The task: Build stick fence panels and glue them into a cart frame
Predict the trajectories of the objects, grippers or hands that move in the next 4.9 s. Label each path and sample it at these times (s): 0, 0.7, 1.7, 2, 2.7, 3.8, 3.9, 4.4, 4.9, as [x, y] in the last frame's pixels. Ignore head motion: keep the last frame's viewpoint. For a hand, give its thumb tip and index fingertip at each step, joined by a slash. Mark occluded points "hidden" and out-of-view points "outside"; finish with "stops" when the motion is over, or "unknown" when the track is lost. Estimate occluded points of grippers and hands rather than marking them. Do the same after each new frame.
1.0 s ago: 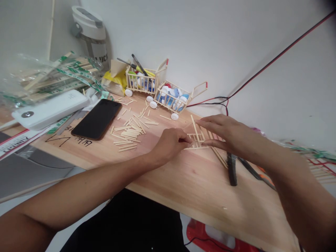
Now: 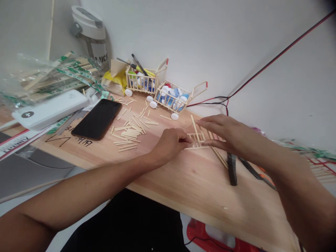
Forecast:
left hand: [188, 144]/[193, 145] [188, 144]/[193, 145] [188, 144]/[193, 145] [188, 144]/[193, 145] [189, 144]/[193, 145] [188, 145]/[193, 145] [188, 145]/[193, 146] [188, 144]/[194, 145] [192, 135]/[189, 140]

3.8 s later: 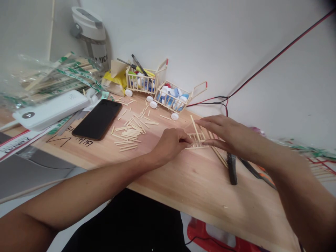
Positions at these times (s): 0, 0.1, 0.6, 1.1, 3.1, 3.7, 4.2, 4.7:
wooden stick fence panel assembly: [200, 139] [200, 139] [200, 138] [199, 137] [205, 135] [207, 132] [207, 129] [205, 128]
left hand: [188, 144]/[193, 145] [188, 144]/[193, 145] [188, 144]/[194, 145] [192, 134]/[190, 140] [200, 131]/[197, 136] [200, 130]/[195, 134] stops
right hand: [202, 140]/[194, 124] [203, 139]/[194, 124] [202, 139]/[194, 125] [202, 140]/[193, 124] [244, 134]/[228, 138] [228, 132]/[221, 135] [216, 128]/[209, 137] [211, 128]/[202, 132]

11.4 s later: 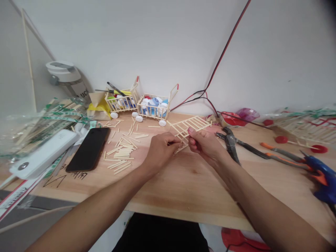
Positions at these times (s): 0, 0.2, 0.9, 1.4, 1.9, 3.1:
left hand: [181, 144]/[185, 145] [181, 144]/[185, 145] [177, 137]/[177, 135] [182, 133]/[182, 136] stops
right hand: [188, 128]/[192, 143] [187, 128]/[192, 143] [187, 128]/[193, 142] [187, 128]/[193, 142] [187, 128]/[192, 144] [190, 125]/[186, 133]

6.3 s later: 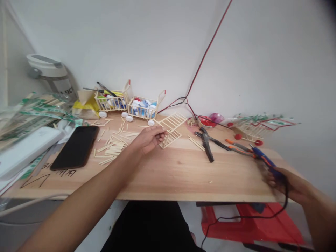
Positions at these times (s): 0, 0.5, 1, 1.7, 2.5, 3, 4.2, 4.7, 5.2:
blue hot glue gun: [267, 162] [287, 132] [205, 118] [183, 119] stops
right hand: [265, 163]/[270, 169] [281, 138]/[269, 135] [213, 121]/[213, 131] [191, 117]/[198, 131] [190, 117]/[200, 129] [189, 116]/[200, 127] stops

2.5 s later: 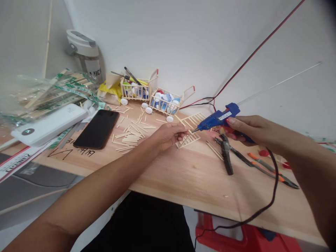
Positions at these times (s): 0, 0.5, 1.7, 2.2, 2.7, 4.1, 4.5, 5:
blue hot glue gun: [221, 120] [222, 119] [223, 119] [223, 119] [222, 118] [246, 136] [294, 153] [292, 183]
right hand: [226, 121]/[231, 135] [225, 119]/[232, 134] [227, 122]/[234, 135] [227, 122]/[234, 135] [224, 120]/[234, 134] [250, 132]/[241, 145] [299, 152]/[290, 166] [290, 180]/[287, 181]

